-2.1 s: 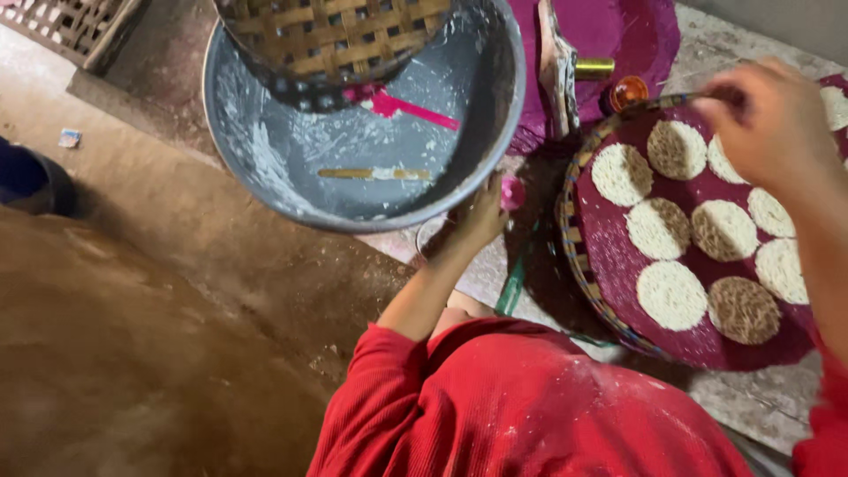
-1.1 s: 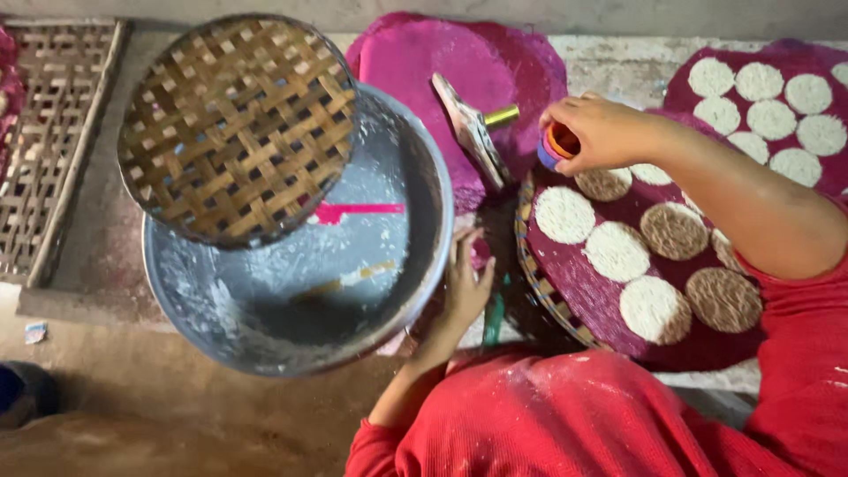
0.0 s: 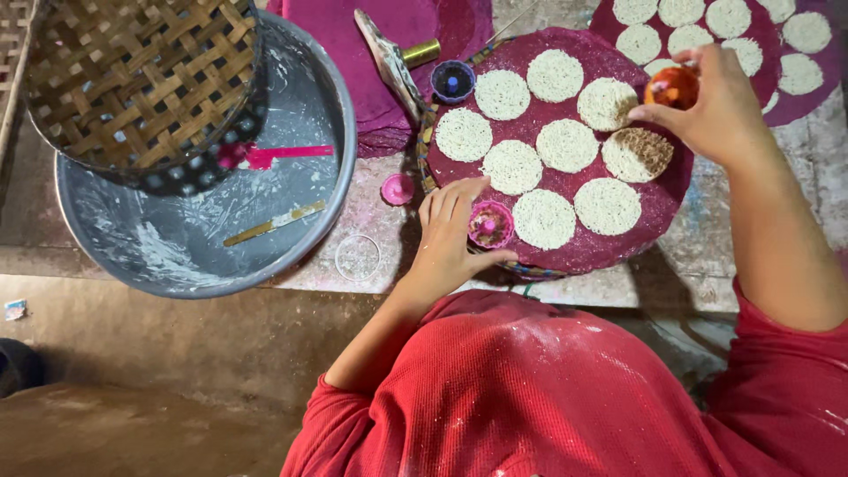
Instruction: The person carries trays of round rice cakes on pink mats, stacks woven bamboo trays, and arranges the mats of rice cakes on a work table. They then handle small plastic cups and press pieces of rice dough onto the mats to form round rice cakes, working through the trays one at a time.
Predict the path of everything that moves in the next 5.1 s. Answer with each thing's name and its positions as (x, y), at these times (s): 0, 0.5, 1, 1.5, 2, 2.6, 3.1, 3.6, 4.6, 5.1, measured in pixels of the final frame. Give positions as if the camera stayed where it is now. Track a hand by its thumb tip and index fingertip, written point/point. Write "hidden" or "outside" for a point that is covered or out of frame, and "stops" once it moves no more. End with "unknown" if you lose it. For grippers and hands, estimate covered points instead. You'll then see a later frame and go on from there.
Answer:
orange plastic cup: (672, 90) (664, 92) (655, 94) hidden hidden hidden hidden hidden hidden hidden
pink plastic cup: (489, 224) (497, 208) (497, 208) hidden hidden hidden hidden hidden hidden hidden
round woven bamboo tray: (140, 69) (140, 69) outside (570, 107) (544, 146) (550, 158) stops
red mat with rice cakes: (686, 37) (686, 37) (686, 37) (686, 37) (686, 37) (686, 37) (822, 112) (799, 188) (657, 147) (574, 123)
left hand: (518, 260)/(484, 177) (117, 130)/(115, 141) (174, 91)/(128, 71) (425, 143)/(406, 98) (416, 178)/(403, 144) (388, 194)/(363, 166) (727, 91)/(772, 38) (745, 122)/(728, 114) unknown

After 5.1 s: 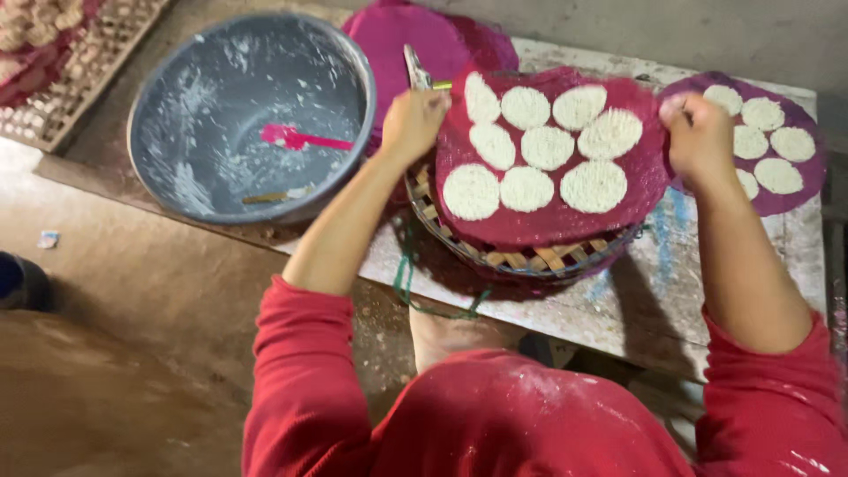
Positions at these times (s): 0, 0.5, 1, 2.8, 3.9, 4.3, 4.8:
purple mat with rice cakes: (758, 143) (735, 142) (750, 159) (564, 131) (490, 71) stops
green string: (404, 276) (404, 276) (404, 276) (404, 276) (384, 236) (381, 231) (414, 251)
left hand: (453, 97)/(452, 92) (459, 182)/(459, 148) (711, 272)/(735, 254) (429, 108)/(422, 74) (368, 255)/(371, 250) (358, 251)/(364, 246) (387, 183)/(375, 166)
right hand: (667, 108)/(666, 114) (684, 202)/(694, 194) (706, 217)/(712, 209) (653, 54)/(653, 57) (669, 179)/(671, 176) (681, 187)/(674, 188) (694, 137)/(690, 127)

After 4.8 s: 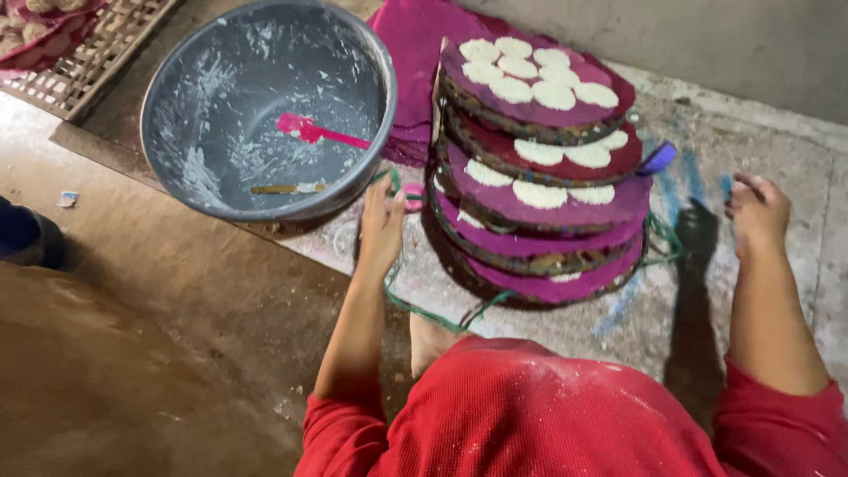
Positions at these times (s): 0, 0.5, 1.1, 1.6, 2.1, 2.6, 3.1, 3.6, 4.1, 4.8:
orange plastic cup: hidden hidden hidden (626, 96) (626, 96) (625, 96) (700, 225) (776, 356) outside (837, 472)
dark blue plastic cup: hidden hidden hidden (500, 72) (500, 72) (494, 73) (593, 156) (685, 233) (766, 301) (757, 300)
pink plastic cup: hidden hidden hidden (496, 120) (496, 120) (494, 118) (543, 13) (631, 208) (689, 336) hidden
round woven bamboo tray: (533, 90) (562, 41) (574, 38) (799, 83) (819, 214) (769, 216) stops
red mat with rice cakes: (616, 82) (616, 53) (654, 60) outside outside (821, 306) stops
purple mat with rice cakes: (527, 80) (553, 39) (565, 29) (812, 73) (830, 204) (776, 209) stops
bamboo tray with dark red mat of rice cakes: (543, 152) (543, 152) (543, 152) (543, 152) (548, 131) (550, 129) (651, 40) (705, 247) (746, 401) (749, 392)
bamboo tray with purple mat of rice cakes: (543, 199) (543, 199) (543, 199) (543, 199) (543, 199) (543, 199) (543, 199) (543, 199) (549, 177) (548, 171)
left hand: (401, 196)/(391, 176) (448, 110)/(435, 100) (458, 66)/(458, 50) (497, 78)/(500, 56) (456, 125)/(445, 116) (471, 118)/(462, 126) (469, 30)/(476, 18) (431, 179)/(427, 168) (448, 165)/(445, 160) (441, 140)/(443, 144)
right hand: (735, 175)/(731, 163) (614, 77)/(614, 95) (647, 39)/(640, 51) outside outside (644, 110)/(639, 111) (785, 32)/(775, 27) unknown

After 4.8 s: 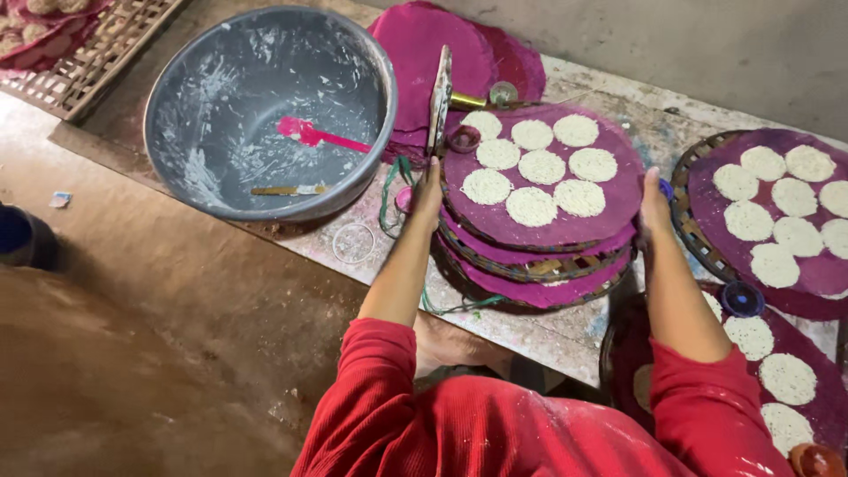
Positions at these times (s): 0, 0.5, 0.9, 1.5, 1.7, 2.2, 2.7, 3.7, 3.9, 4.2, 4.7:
bamboo tray with purple mat of rice cakes: (541, 175) (555, 194) (553, 209) (547, 190) (552, 192) (557, 210) (553, 205) (539, 176) (542, 156) (566, 119) (546, 195)
bamboo tray with magenta mat of rice cakes: (537, 258) (548, 298) (551, 311) (548, 277) (548, 279) (552, 310) (548, 301) (541, 258) (545, 254) (570, 204) (552, 286)
bamboo tray with magenta mat of rice cakes: (541, 291) (543, 326) (547, 330) (543, 303) (547, 306) (543, 333) (542, 322) (542, 282) (545, 278) (570, 234) (553, 312)
maroon plastic cup: (464, 138) (471, 152) (474, 164) (467, 153) (470, 154) (476, 164) (474, 160) (450, 143) (446, 126) (451, 136) (460, 151)
left hand: (437, 143)/(439, 148) (440, 171)/(448, 167) (442, 182)/(445, 178) (445, 175)/(440, 159) (445, 179)/(441, 164) (438, 202)/(443, 185) (438, 195)/(441, 179) (429, 169)/(422, 154) (419, 159)/(415, 139) (414, 99)/(411, 70) (427, 191)/(424, 170)
right hand: (650, 144)/(627, 167) (692, 191)/(647, 180) (688, 209)/(653, 197) (651, 204)/(633, 194) (655, 202)/(641, 184) (657, 249)/(659, 226) (655, 241)/(633, 229) (641, 178)/(618, 168) (650, 169)/(637, 145) (704, 112)/(662, 99) (660, 213)/(641, 197)

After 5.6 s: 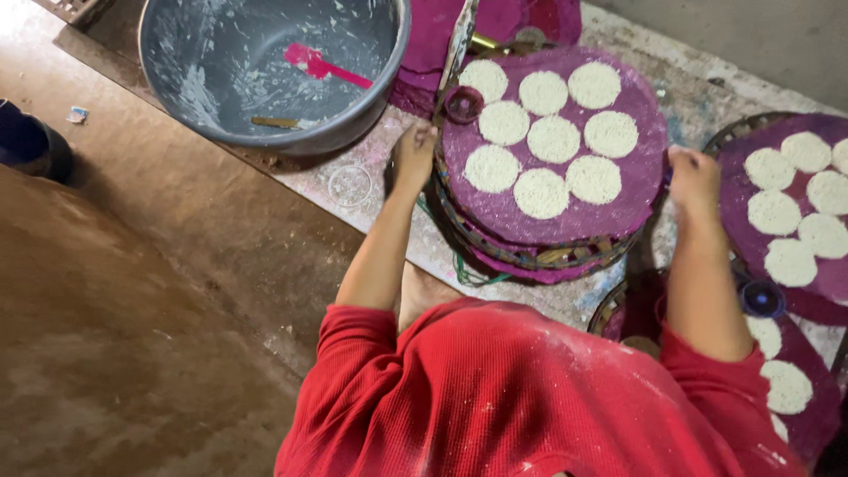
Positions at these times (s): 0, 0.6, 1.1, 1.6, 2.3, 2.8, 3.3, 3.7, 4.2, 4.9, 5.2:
bamboo tray with purple mat of rice cakes: (551, 143) (555, 157) (632, 62) (603, 66) (549, 73) (515, 70) (518, 66) (522, 52) (536, 74) (466, 38) (440, 30)
green plastic cup: hidden hidden (512, 206) (513, 216) (529, 217) (547, 234) (569, 216) (562, 214) (548, 231) hidden hidden
left hand: (439, 115)/(435, 115) (446, 126)/(443, 123) (428, 3)/(436, 5) unknown
right hand: (668, 132)/(665, 134) (665, 154)/(664, 152) (767, 79)/(787, 65) (514, 240)/(517, 186) (523, 234)/(536, 200) (559, 249)/(556, 231) (568, 213)/(560, 205) (538, 217)/(559, 206) (537, 223)/(542, 218) (509, 198)/(519, 190) (501, 204)/(511, 189)

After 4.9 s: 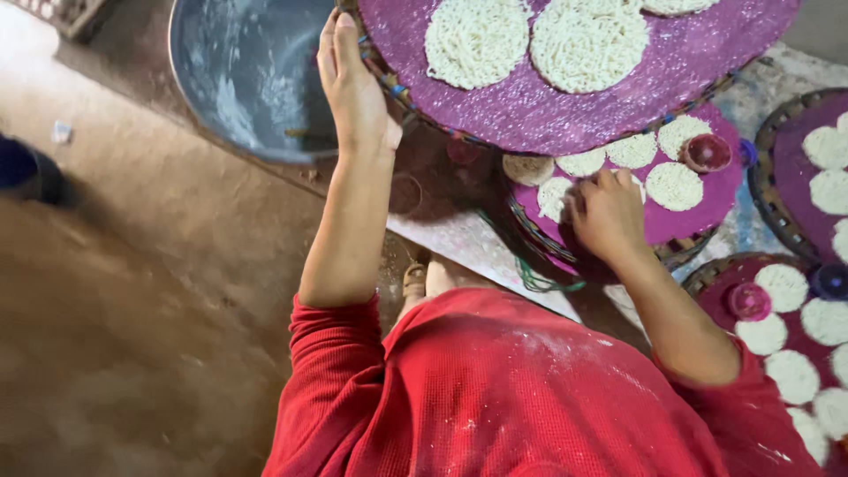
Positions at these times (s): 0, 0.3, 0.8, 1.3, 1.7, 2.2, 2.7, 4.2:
bamboo tray with purple mat of rice cakes: (570, 40) (534, 31) (514, 11) (506, 6) (498, 2) (700, 44) (705, 66) (649, 172)
green plastic cup: hidden hidden hidden (558, 70) (558, 70) (651, 248) (593, 232) hidden
maroon plastic cup: hidden hidden hidden hidden hidden outside outside (540, 131)
piece of white rice dough: (554, 197) (549, 200) (560, 209) hidden hidden hidden (418, 115) (418, 115)
left hand: (341, 21)/outside outside outside unknown
right hand: (570, 200)/(580, 190) (560, 206)/(571, 190) (575, 220)/(577, 206) (437, 110)/(432, 96) (640, 169)/(655, 153) (622, 260)/(666, 230) (657, 249)/(665, 231) (798, 214)/(812, 206)

